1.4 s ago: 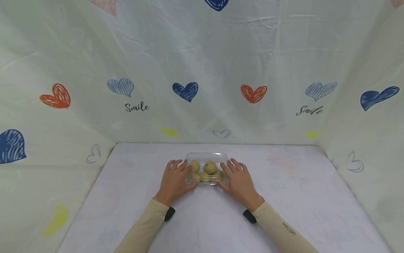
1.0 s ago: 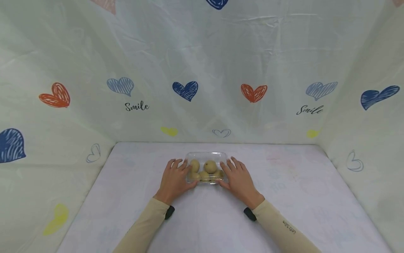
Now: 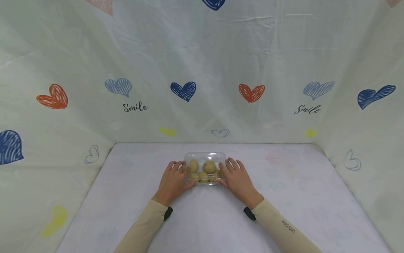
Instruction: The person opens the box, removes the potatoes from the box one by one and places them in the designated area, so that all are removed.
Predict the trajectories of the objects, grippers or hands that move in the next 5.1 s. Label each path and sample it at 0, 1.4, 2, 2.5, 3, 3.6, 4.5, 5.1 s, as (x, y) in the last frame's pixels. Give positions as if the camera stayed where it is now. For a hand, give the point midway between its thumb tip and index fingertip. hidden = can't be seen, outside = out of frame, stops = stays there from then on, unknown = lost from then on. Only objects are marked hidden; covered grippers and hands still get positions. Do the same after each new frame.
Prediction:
clear plastic clamshell box: (205, 169) (205, 169) (206, 169) (206, 168) (205, 168) (205, 167) (205, 163) (205, 161)
left hand: (190, 177) (188, 176) (186, 177) (187, 171) (185, 166) (181, 167) (182, 172) (182, 172)
right hand: (216, 174) (218, 175) (221, 174) (223, 168) (225, 161) (226, 155) (225, 148) (224, 144)

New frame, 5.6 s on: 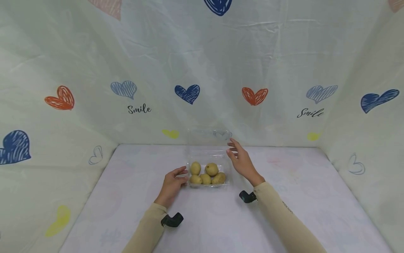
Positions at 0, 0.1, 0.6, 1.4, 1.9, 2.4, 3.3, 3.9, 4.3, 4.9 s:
right hand: (227, 145) (227, 145) (227, 145) (226, 146) (226, 153) (219, 166) (214, 171) (213, 170) stops

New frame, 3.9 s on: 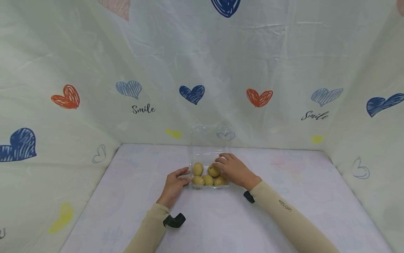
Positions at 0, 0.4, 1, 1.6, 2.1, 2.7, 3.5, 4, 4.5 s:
round potato with dark spot: (214, 170) (214, 170) (214, 170) (214, 171) (216, 169) (222, 167) (243, 167) (256, 169) (264, 169)
right hand: (216, 171) (214, 169) (213, 170) (212, 170) (214, 173) (221, 171) (243, 170) (256, 172) (265, 172)

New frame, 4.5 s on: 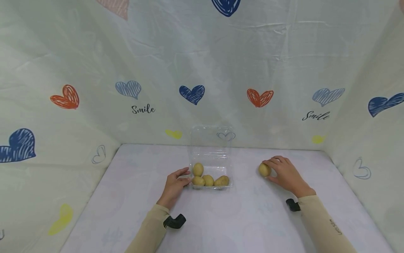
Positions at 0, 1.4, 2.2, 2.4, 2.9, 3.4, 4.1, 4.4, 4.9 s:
right hand: (265, 172) (265, 171) (259, 169) (254, 169) (238, 172) (224, 175) (219, 178) stops

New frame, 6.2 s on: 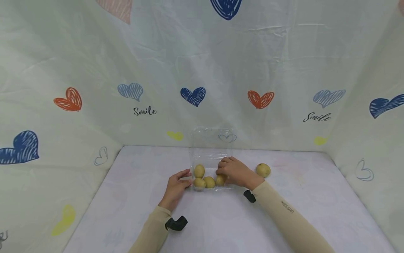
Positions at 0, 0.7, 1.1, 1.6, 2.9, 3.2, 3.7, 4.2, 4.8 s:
oblong yellow potato: (222, 179) (232, 172) (243, 171) (260, 173) (279, 176) (278, 175) (278, 175) stops
right hand: (220, 181) (230, 175) (243, 175) (260, 176) (279, 178) (279, 178) (278, 177) (277, 176) (272, 172)

